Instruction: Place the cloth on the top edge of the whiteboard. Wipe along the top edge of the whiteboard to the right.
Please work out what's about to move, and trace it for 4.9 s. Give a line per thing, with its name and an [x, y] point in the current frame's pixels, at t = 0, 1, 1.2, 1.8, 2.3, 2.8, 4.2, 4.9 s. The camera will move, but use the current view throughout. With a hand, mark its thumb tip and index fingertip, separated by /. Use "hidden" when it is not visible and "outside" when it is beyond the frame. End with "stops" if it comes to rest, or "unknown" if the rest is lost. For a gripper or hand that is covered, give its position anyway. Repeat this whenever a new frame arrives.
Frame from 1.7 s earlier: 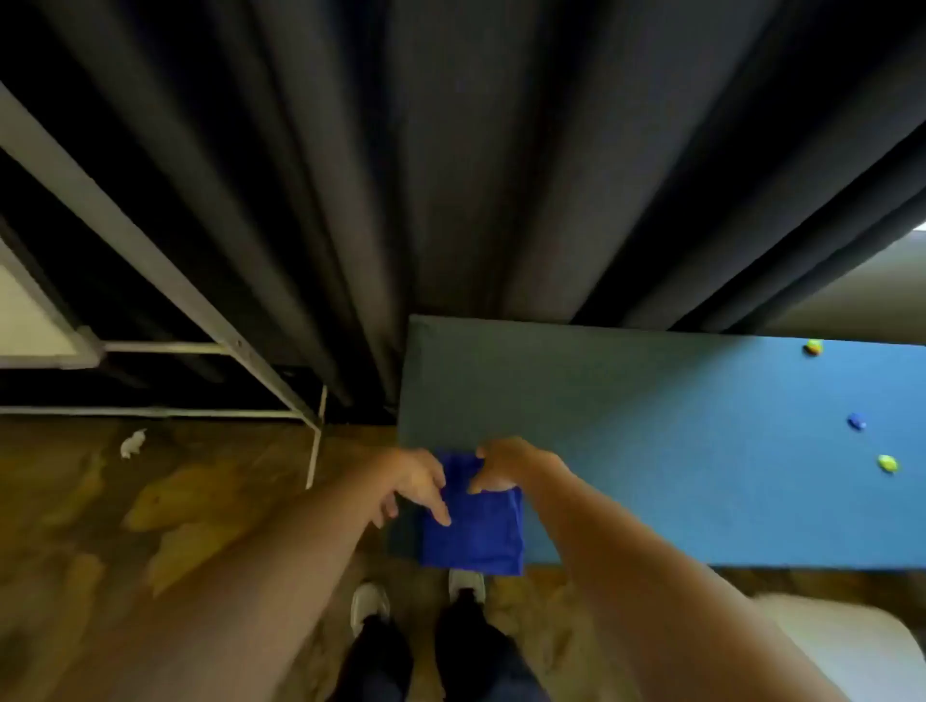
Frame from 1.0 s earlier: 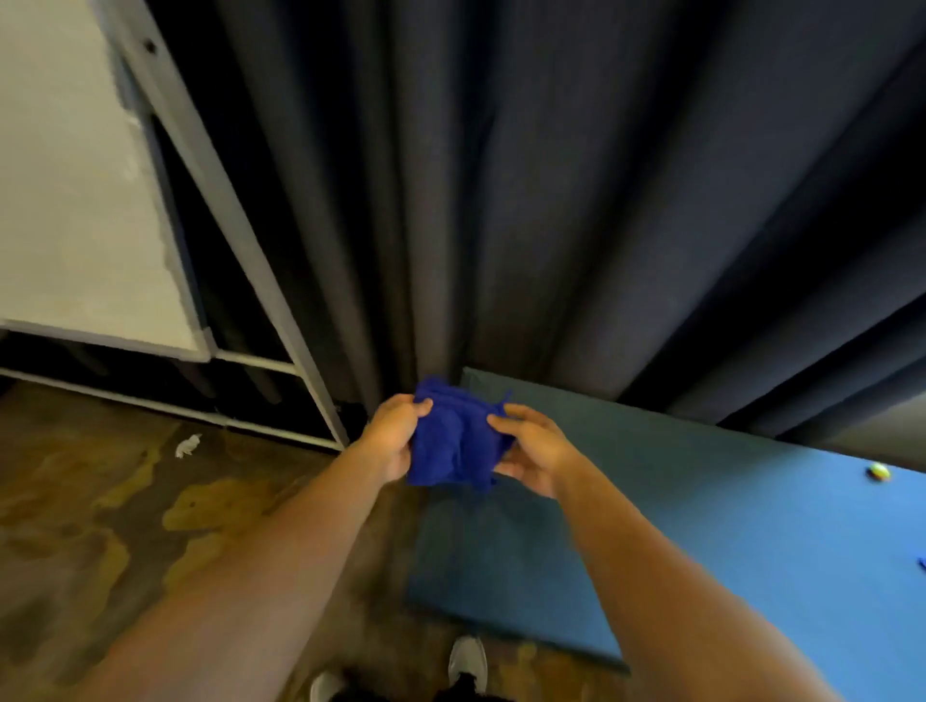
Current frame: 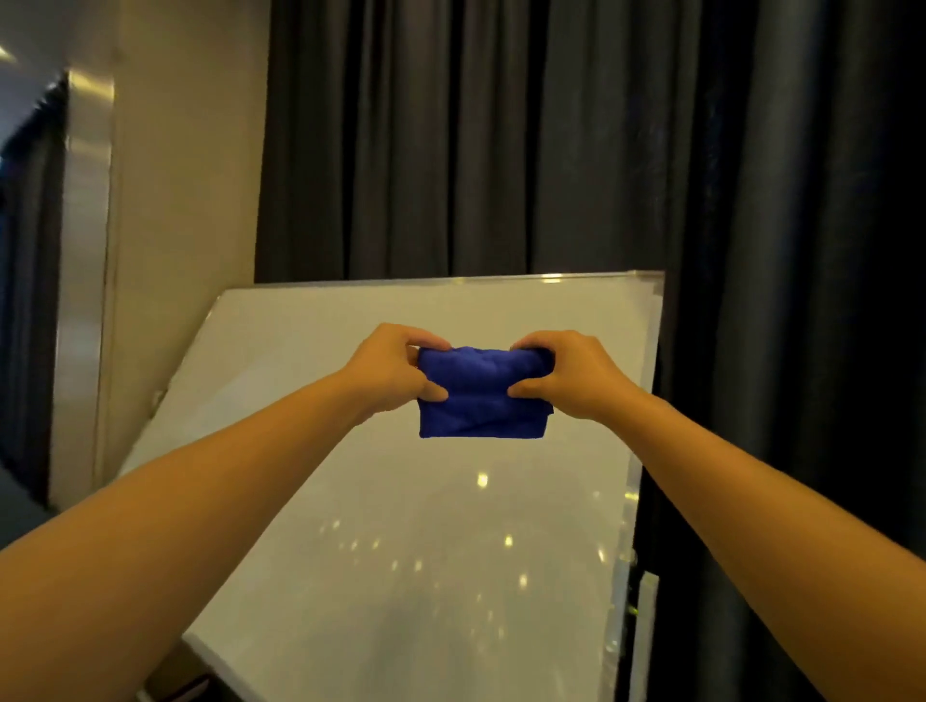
blue cloth: [482, 392] [418, 272] [411, 274] [417, 276] [436, 279] [443, 284] [608, 277] [637, 306]
left hand: [445, 390]/[452, 352] [406, 258]/[402, 269] [402, 260]/[398, 268] [407, 262]/[407, 269] [428, 296]/[423, 270] [427, 307]/[419, 276] [534, 313]/[507, 283] [587, 338]/[578, 290]
right hand: [509, 384]/[507, 358] [439, 253]/[437, 247] [431, 258]/[431, 251] [402, 303]/[419, 269] [425, 296]/[436, 271] [432, 301]/[441, 276] [581, 297]/[598, 268] [601, 320]/[654, 295]

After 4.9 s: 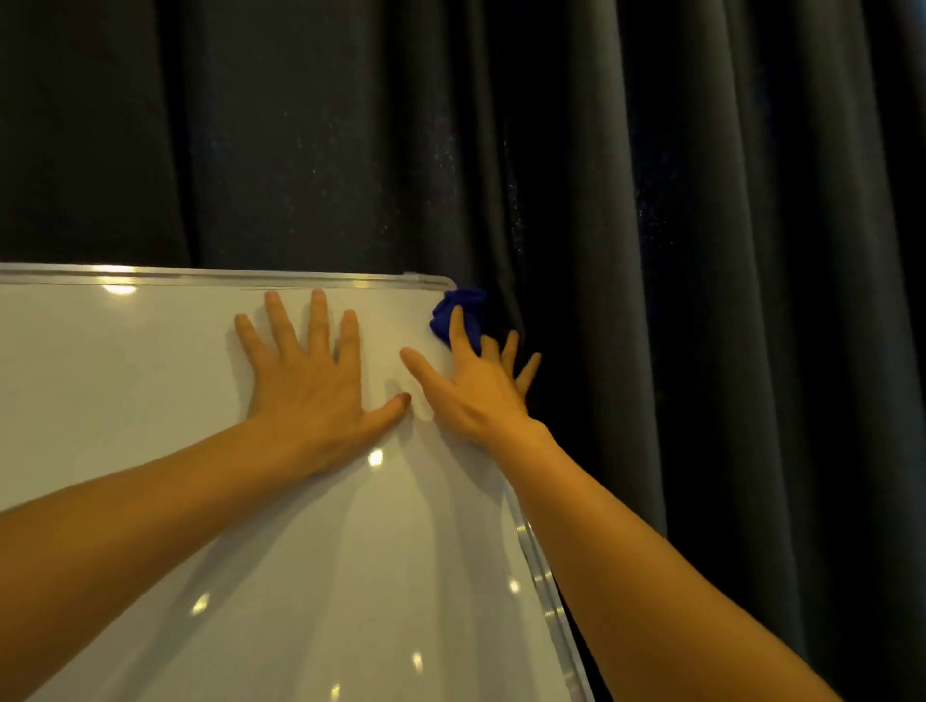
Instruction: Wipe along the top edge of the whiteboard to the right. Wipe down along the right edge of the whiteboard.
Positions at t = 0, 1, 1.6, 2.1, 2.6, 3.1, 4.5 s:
blue cloth: [469, 321] [507, 693] outside outside outside outside hidden
left hand: [410, 386]/[341, 299] [467, 515]/[455, 405] [553, 701]/[556, 535] outside/[601, 652] outside outside outside
right hand: [413, 351]/[464, 307] [409, 679]/[508, 599] outside outside outside outside outside

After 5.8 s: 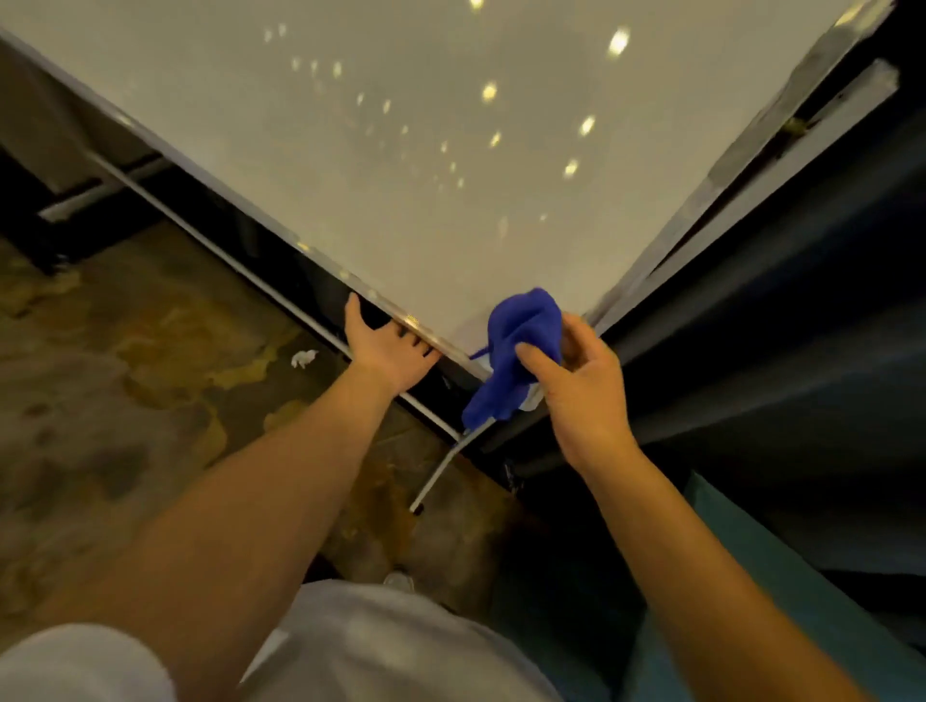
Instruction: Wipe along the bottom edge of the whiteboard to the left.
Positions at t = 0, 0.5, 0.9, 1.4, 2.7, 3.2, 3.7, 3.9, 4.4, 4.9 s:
blue cloth: [517, 347] [448, 343] [332, 254] [342, 245] [235, 183] [131, 105] [60, 56] [53, 65] outside outside
left hand: [363, 283]/[422, 304] [366, 315]/[445, 311] [408, 329]/[443, 316] [445, 309]/[451, 332] [376, 216]/[382, 260] [232, 105]/[252, 170] [140, 59]/[167, 115] [123, 49]/[149, 103] [47, 1]/[96, 65] outside/[15, 8]
right hand: [520, 345]/[528, 313] [480, 406]/[438, 355] [365, 272]/[347, 271] [381, 267]/[350, 268] [264, 217]/[249, 214] [159, 139]/[140, 130] [99, 92]/[85, 89] [80, 89]/[73, 91] outside outside

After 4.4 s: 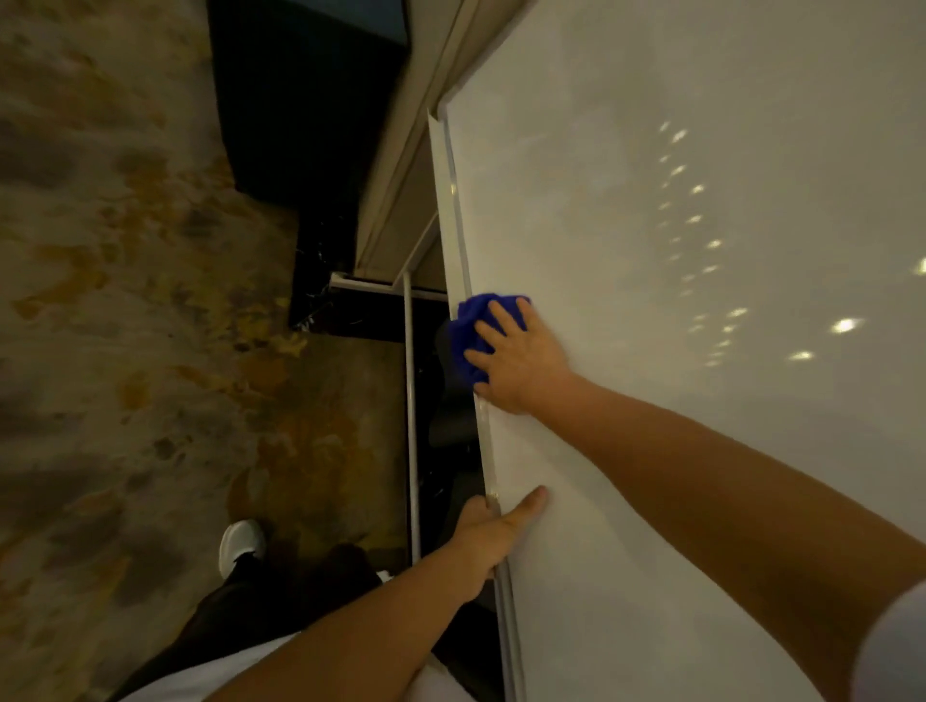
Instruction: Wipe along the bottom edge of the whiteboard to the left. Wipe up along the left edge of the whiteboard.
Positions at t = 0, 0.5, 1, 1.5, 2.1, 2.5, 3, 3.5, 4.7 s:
blue cloth: [483, 333] [478, 270] [455, 147] [453, 104] [465, 47] outside outside outside outside
left hand: [546, 480]/[517, 496] [504, 316]/[499, 351] [441, 148]/[471, 200] [439, 80]/[463, 125] [435, 67]/[458, 111] [478, 44]/[462, 89] outside outside outside
right hand: [473, 378]/[466, 341] [480, 304]/[476, 297] [450, 172]/[446, 157] [444, 129]/[440, 110] [439, 68]/[449, 47] outside outside outside outside

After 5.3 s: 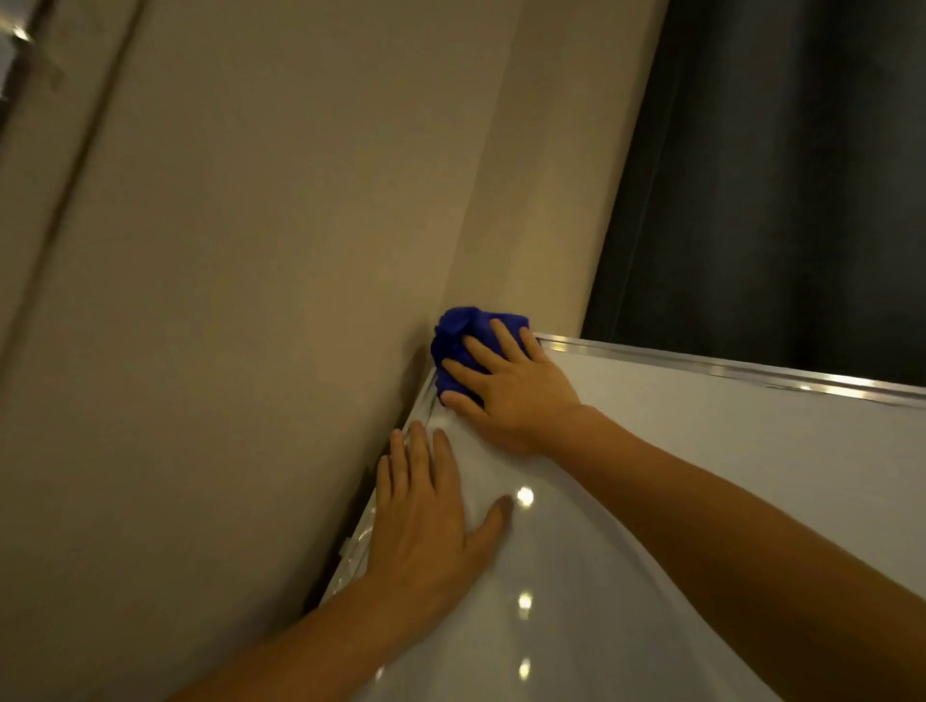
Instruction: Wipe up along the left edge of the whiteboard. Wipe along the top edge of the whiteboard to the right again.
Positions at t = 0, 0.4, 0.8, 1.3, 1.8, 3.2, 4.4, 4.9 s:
blue cloth: [473, 347] [623, 346] outside outside outside hidden hidden hidden
left hand: [509, 495]/[432, 420] [605, 430]/[553, 357] [889, 493]/[785, 371] outside/[902, 389] outside unknown
right hand: [453, 386]/[451, 345] [598, 379]/[593, 333] outside outside outside outside unknown

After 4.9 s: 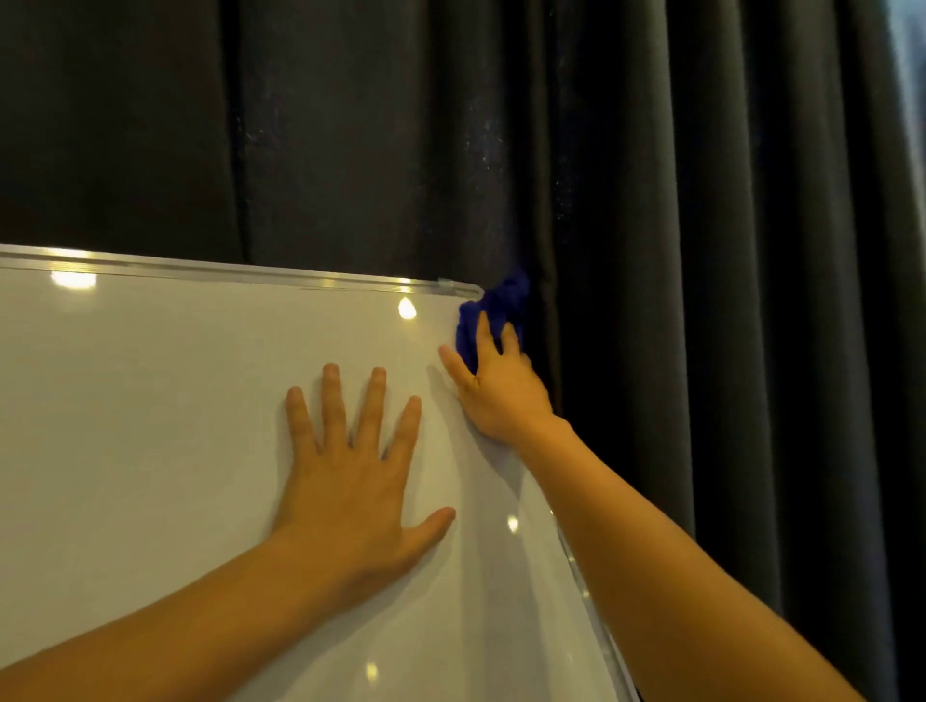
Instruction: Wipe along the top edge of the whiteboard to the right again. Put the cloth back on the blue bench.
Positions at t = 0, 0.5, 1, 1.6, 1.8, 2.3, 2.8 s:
blue cloth: [491, 324] [540, 516] outside outside outside outside outside
left hand: [456, 505]/[409, 388] [535, 583]/[513, 471] outside outside outside outside outside
right hand: [448, 353]/[486, 312] [504, 532]/[544, 509] outside outside unknown

